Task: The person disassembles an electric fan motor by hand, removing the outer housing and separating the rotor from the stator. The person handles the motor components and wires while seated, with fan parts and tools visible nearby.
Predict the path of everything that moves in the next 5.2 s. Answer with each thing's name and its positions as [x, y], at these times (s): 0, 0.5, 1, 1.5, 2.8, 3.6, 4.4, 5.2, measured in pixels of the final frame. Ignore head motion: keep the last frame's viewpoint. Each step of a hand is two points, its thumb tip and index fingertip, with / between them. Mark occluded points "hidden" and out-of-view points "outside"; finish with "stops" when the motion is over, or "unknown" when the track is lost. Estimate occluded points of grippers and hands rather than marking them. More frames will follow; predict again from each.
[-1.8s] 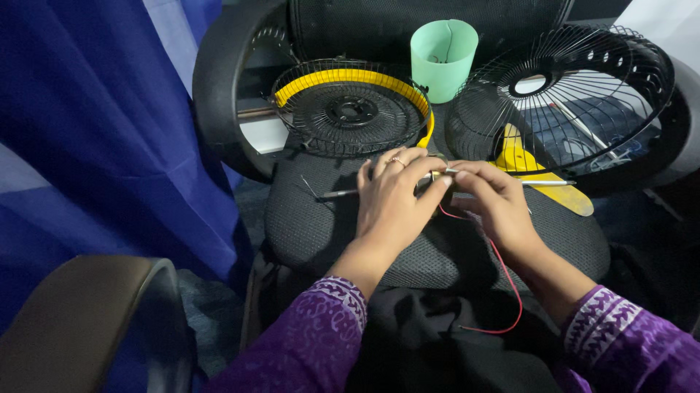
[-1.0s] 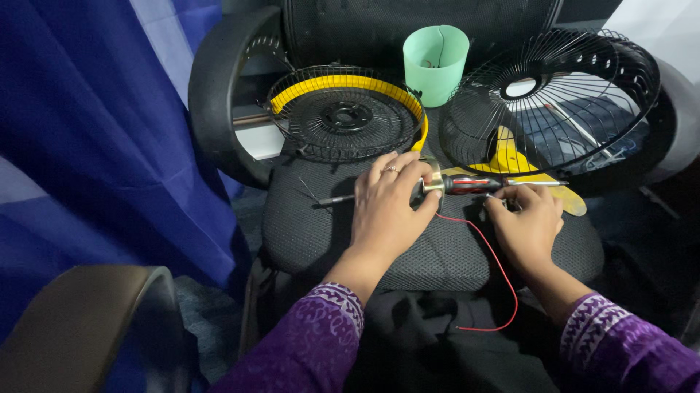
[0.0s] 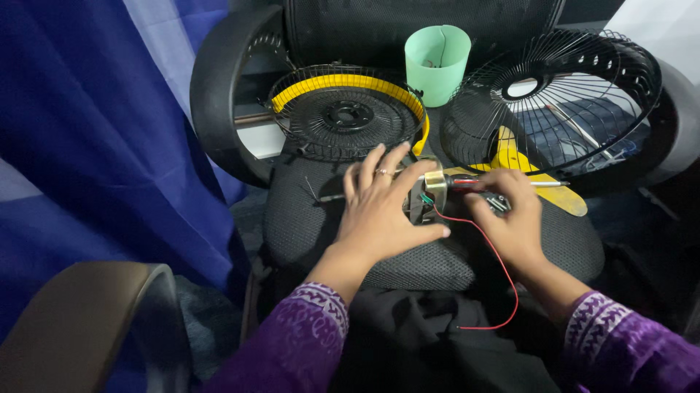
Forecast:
motor core with copper windings, shaft and wires: [417, 201] [417, 186] [436, 172] [423, 186] [422, 197] stops
brass-coloured rear motor cover: [435, 188] [434, 180] [458, 167] [440, 178] [438, 186] [438, 187] [444, 189] [438, 191]
metal front motor cover: [402, 198] [398, 193] [412, 171] [403, 183] [405, 204] [401, 198] stops
left hand: [441, 237]/[431, 166] [415, 226]/[407, 147] [449, 197]/[409, 127] [436, 207]/[393, 154] [421, 189]/[414, 150] [407, 185]/[411, 160] [414, 190]/[418, 159] [407, 185]/[409, 157]
right hand: [473, 200]/[481, 192] [447, 205]/[441, 171] [473, 180]/[459, 155] [454, 182]/[440, 163] [440, 185]/[429, 157] [439, 188]/[429, 160] [446, 192]/[432, 162] [451, 180]/[430, 158]

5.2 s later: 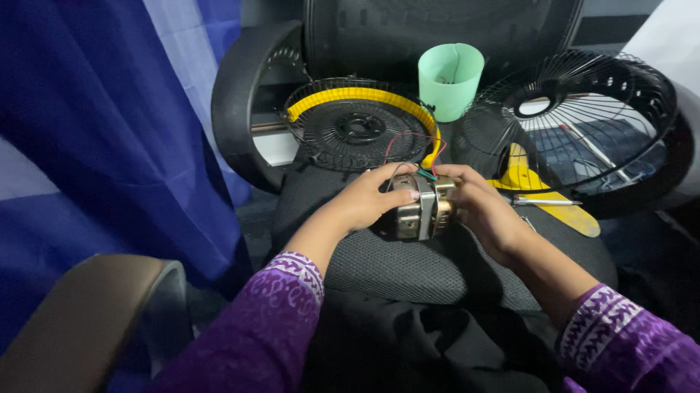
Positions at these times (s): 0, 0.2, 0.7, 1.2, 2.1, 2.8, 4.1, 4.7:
motor core with copper windings, shaft and wires: [425, 207] [426, 208] [427, 207] [424, 200] [426, 199] [424, 193] stops
brass-coloured rear motor cover: [443, 204] [443, 205] [445, 203] [442, 194] [442, 191] [442, 188] [436, 185] [436, 187]
metal front motor cover: [407, 211] [407, 211] [409, 211] [408, 198] stops
left hand: [414, 197]/[416, 171] [412, 196]/[416, 171] [421, 192]/[420, 168] [444, 216]/[415, 166] [449, 209]/[411, 159] [436, 206]/[409, 193] [432, 203]/[403, 191] [431, 203]/[404, 194]
right hand: [457, 194]/[437, 172] [449, 191]/[435, 174] [452, 193]/[434, 170] [446, 196]/[434, 174] [447, 193]/[434, 171] [444, 190]/[433, 171] [440, 190]/[446, 186] [439, 194]/[443, 190]

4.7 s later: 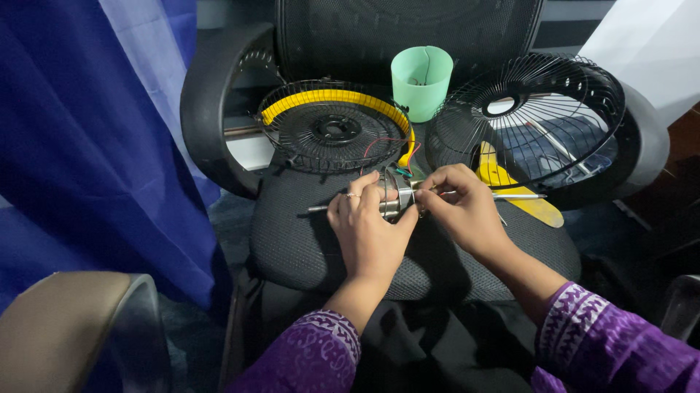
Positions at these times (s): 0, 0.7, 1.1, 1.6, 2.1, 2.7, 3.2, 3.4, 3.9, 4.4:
small silver screw: [416, 192] [416, 191] [415, 190] [416, 191] [418, 192] [417, 189] [417, 190] [419, 189] [477, 212] [479, 213]
left hand: [414, 206]/[387, 198] [413, 207]/[388, 197] [412, 208]/[385, 197] [411, 206]/[384, 194] [411, 206]/[384, 195] [413, 207]/[382, 194] [412, 207]/[382, 193] [412, 207]/[383, 193] [414, 202]/[383, 186] [418, 204]/[385, 182]
right hand: [421, 196]/[424, 191] [426, 191]/[424, 186] [426, 189]/[422, 190] [425, 193]/[427, 184] [429, 192]/[426, 177] [431, 191]/[430, 185] [425, 193]/[423, 194] [429, 191]/[426, 189] [476, 216]/[481, 212] [483, 218]/[486, 213]

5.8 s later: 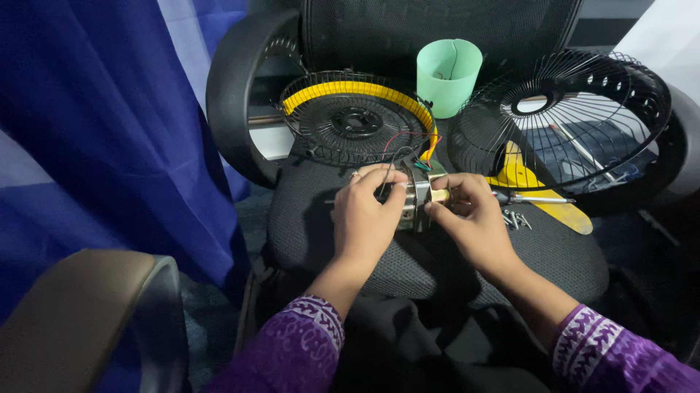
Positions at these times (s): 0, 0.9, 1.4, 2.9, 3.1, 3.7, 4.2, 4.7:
metal front motor cover: [407, 202] [406, 207] [404, 189] [400, 188] [403, 203] [399, 191] [401, 200] [396, 201]
small silver screw: hidden [424, 177] [443, 173] [513, 208] hidden hidden hidden hidden
left hand: [401, 185]/[399, 179] [408, 163]/[405, 156] [439, 182]/[420, 161] [427, 196]/[402, 160] [384, 165]/[377, 163] [418, 202]/[398, 161] [430, 236]/[408, 165] [415, 237]/[406, 168]
right hand: [429, 209]/[435, 188] [429, 200]/[436, 184] [456, 185]/[449, 181] [517, 211]/[521, 210] [501, 204]/[503, 203] [438, 211]/[442, 180] [444, 198]/[430, 186] [438, 204]/[435, 189]

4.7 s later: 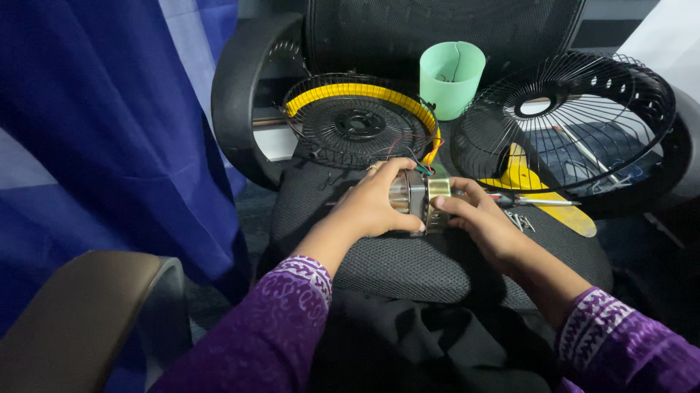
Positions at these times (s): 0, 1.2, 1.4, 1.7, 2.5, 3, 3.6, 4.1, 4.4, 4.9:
motor core with copper windings, shaft and wires: [417, 200] [432, 191] [433, 186] [435, 192] [414, 186] [413, 182] [411, 186] [409, 185] [409, 183] [418, 187]
brass-coloured rear motor cover: [439, 201] [450, 187] [454, 185] [455, 191] [469, 178] [488, 178] [481, 213] [466, 219] [469, 219] [481, 231]
metal front motor cover: [399, 196] [413, 195] [416, 182] [419, 193] [391, 184] [390, 182] [389, 186] [387, 187] [387, 185] [398, 188]
left hand: [418, 231]/[410, 163] [428, 162]/[405, 158] [438, 213]/[411, 161] [436, 230]/[426, 159] [414, 218]/[399, 147] [415, 217]/[393, 146] [415, 216]/[392, 148] [414, 217]/[390, 149] [413, 217]/[390, 147] [418, 222]/[402, 147]
right hand: [441, 199]/[438, 185] [461, 175]/[436, 182] [468, 181]/[445, 186] [461, 193]/[448, 190] [492, 190]/[478, 177] [520, 187]/[481, 181] [500, 205]/[481, 205] [476, 226]/[484, 203] [477, 224]/[495, 199] [453, 206]/[473, 167]

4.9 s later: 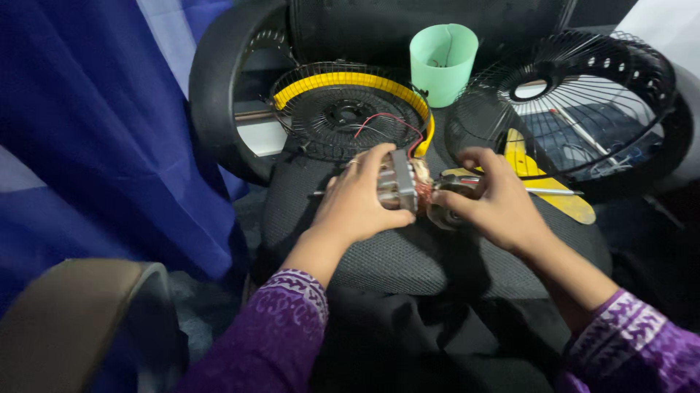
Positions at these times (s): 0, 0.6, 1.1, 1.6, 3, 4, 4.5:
motor core with copper windings, shaft and wires: [407, 182] [410, 190] [428, 181] [445, 158] [409, 200] [394, 176] [394, 176]
metal front motor cover: [387, 183] [389, 190] [338, 162] [313, 155] [427, 121] [508, 185] [491, 198]
left hand: [408, 219]/[389, 141] [395, 236]/[392, 152] [364, 206]/[330, 127] [332, 166]/[299, 123] [446, 104]/[406, 91] [529, 218]/[466, 172] [484, 211]/[449, 146]
right hand: [444, 200]/[464, 159] [412, 227]/[406, 156] [421, 217]/[429, 147] [447, 172]/[451, 134] [416, 160]/[434, 117] [542, 177]/[522, 145] [510, 169]/[505, 163]

